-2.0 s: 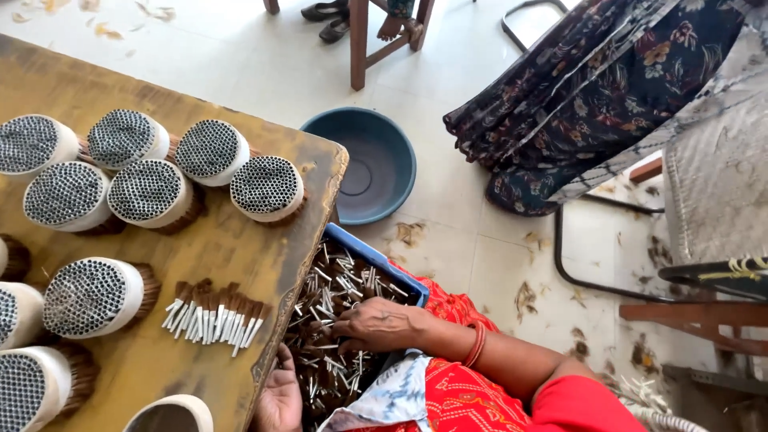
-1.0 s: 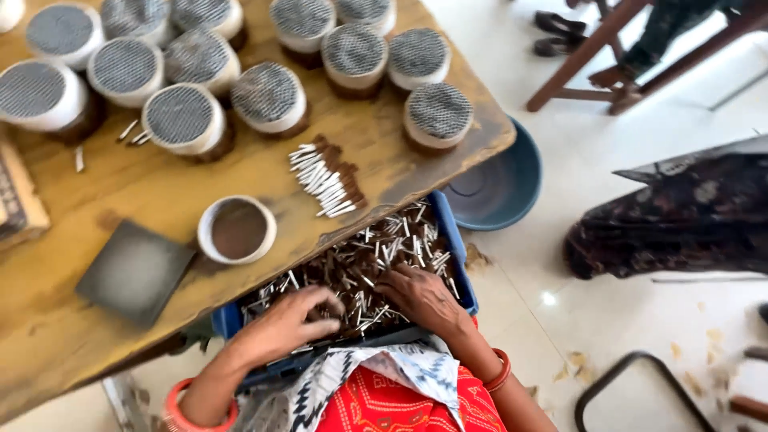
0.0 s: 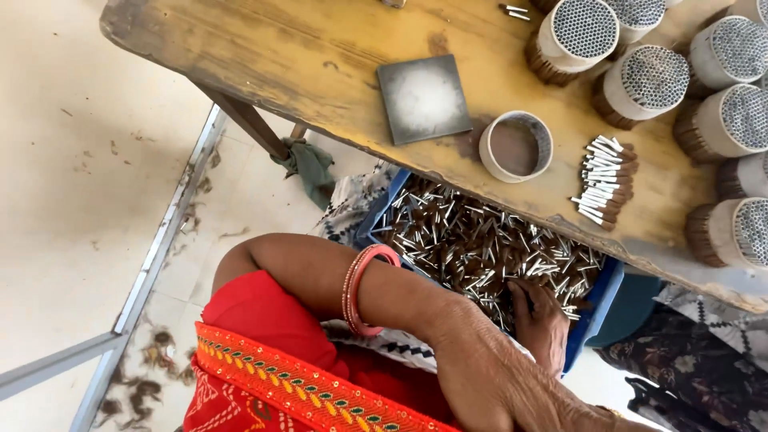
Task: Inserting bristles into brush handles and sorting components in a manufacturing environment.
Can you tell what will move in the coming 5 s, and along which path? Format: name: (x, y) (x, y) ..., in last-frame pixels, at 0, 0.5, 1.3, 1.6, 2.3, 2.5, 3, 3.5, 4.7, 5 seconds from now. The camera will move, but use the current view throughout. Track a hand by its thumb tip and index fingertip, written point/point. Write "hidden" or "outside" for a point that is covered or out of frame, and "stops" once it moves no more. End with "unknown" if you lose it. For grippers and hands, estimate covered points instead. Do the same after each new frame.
right hand: (515, 290)/(518, 283) (524, 297)/(526, 290) (542, 306)/(545, 311) (563, 300)/(566, 301) (576, 299)/(580, 302) (575, 289)/(596, 273) (579, 286)/(585, 273) (546, 293)/(553, 277) (554, 288)/(570, 274) (557, 293)/(558, 279)

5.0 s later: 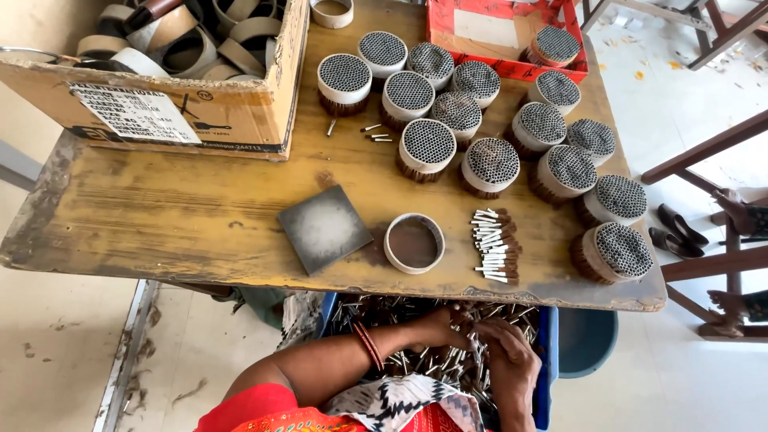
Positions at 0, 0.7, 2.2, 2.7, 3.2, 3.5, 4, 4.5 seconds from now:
left hand: (470, 351)/(471, 318) (468, 346)/(472, 309) (468, 297)/(476, 305) (474, 346)/(476, 322) (480, 324)/(480, 316) (475, 346)/(480, 312) (486, 334)/(488, 314) (482, 320)/(488, 315)
right hand: (487, 336)/(483, 323) (482, 336)/(481, 319) (483, 348)/(483, 332) (476, 338)/(492, 313) (474, 343)/(477, 325) (477, 342)/(478, 325) (482, 342)/(500, 320) (476, 348)/(483, 328)

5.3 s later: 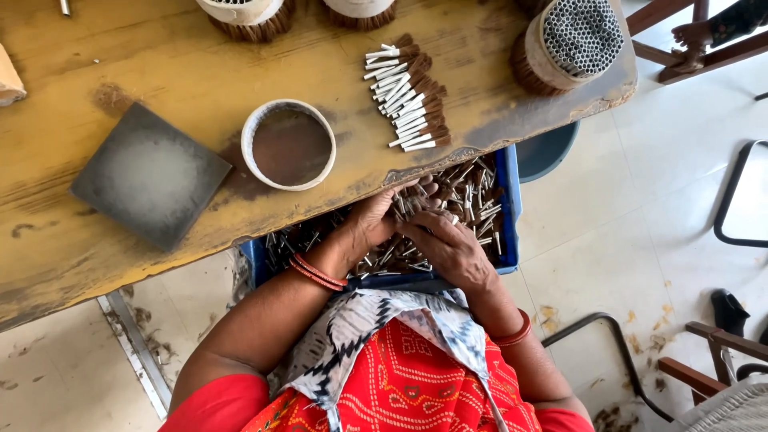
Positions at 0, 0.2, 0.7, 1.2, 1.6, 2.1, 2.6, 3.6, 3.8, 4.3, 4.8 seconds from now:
left hand: (413, 175)/(425, 173) (412, 181)/(426, 182) (431, 217)/(430, 187) (435, 224)/(431, 207) (430, 196)/(433, 182) (432, 210)/(435, 189) (429, 220)/(435, 190) (431, 217)/(428, 184) (428, 208)/(423, 185) (417, 176)/(426, 172) (435, 196)/(442, 185)
right hand: (417, 239)/(404, 224) (436, 228)/(433, 214) (428, 215)/(428, 188) (434, 218)/(427, 203) (431, 221)/(431, 207) (441, 219)/(438, 210) (428, 217)/(431, 194) (410, 237)/(421, 194) (431, 225)/(423, 211) (426, 239)/(403, 220) (409, 240)/(418, 213)

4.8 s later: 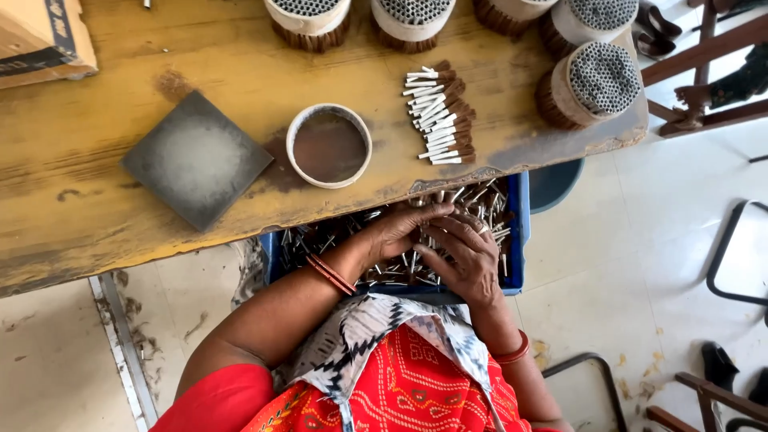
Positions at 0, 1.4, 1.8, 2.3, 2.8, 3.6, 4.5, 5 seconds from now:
left hand: (445, 208)/(451, 199) (440, 226)/(442, 200) (439, 229)/(447, 204) (445, 211)/(449, 203) (442, 223)/(451, 203) (436, 222)/(445, 201) (444, 225)/(445, 195) (440, 247)/(453, 218)
right hand: (420, 248)/(431, 221) (419, 245)/(425, 215) (439, 236)/(433, 220) (465, 227)/(466, 219) (420, 244)/(445, 193) (421, 241)/(444, 201) (456, 221)/(462, 211) (410, 250)/(431, 194)

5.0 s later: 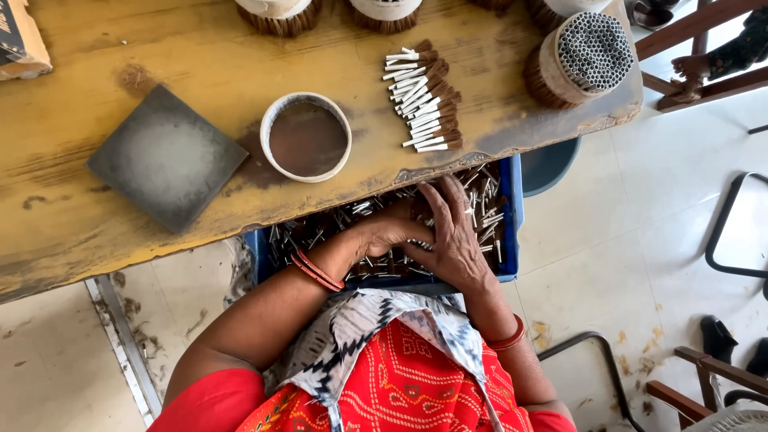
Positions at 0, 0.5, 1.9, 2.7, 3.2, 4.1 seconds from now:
bunch of brown-bristled brush tips with metal ferrules: (420, 210) (420, 205) (443, 225) (416, 215) (431, 223) (419, 203)
left hand: (433, 239)/(446, 208) (434, 232)/(441, 201) (443, 246)/(466, 183) (435, 242)/(446, 224) (433, 236)/(447, 212) (435, 221)/(438, 197)
right hand: (402, 244)/(421, 186) (407, 244)/(426, 186) (452, 209)/(448, 203) (403, 248)/(425, 188) (443, 215)/(445, 205) (446, 218)/(444, 207)

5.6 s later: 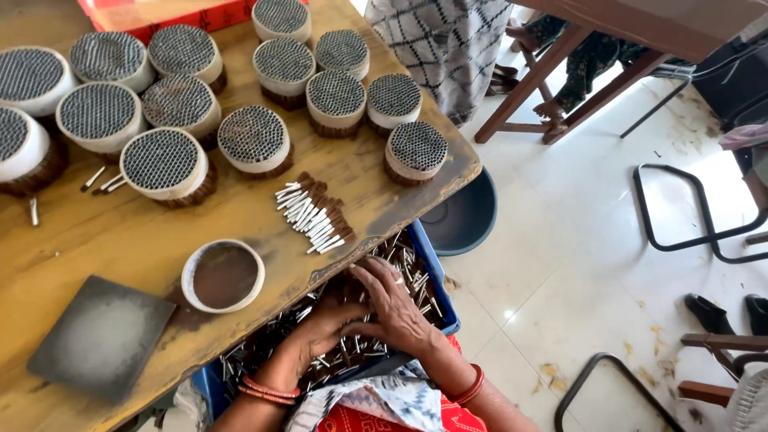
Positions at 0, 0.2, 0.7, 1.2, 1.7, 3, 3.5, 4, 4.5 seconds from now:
left hand: (366, 303)/(367, 278) (370, 306)/(370, 280) (374, 310)/(370, 268) (354, 293)/(355, 276) (337, 300)/(359, 294) (355, 303)/(356, 280) (346, 288)/(346, 271) (348, 284)/(347, 265) (357, 319)/(362, 293)
right hand: (346, 325)/(352, 267) (350, 324)/(346, 280) (378, 278)/(376, 276) (374, 283)/(373, 269) (333, 403)/(294, 345) (354, 311)/(345, 294) (356, 298)/(351, 282) (359, 299)/(356, 287) (345, 331)/(333, 280)

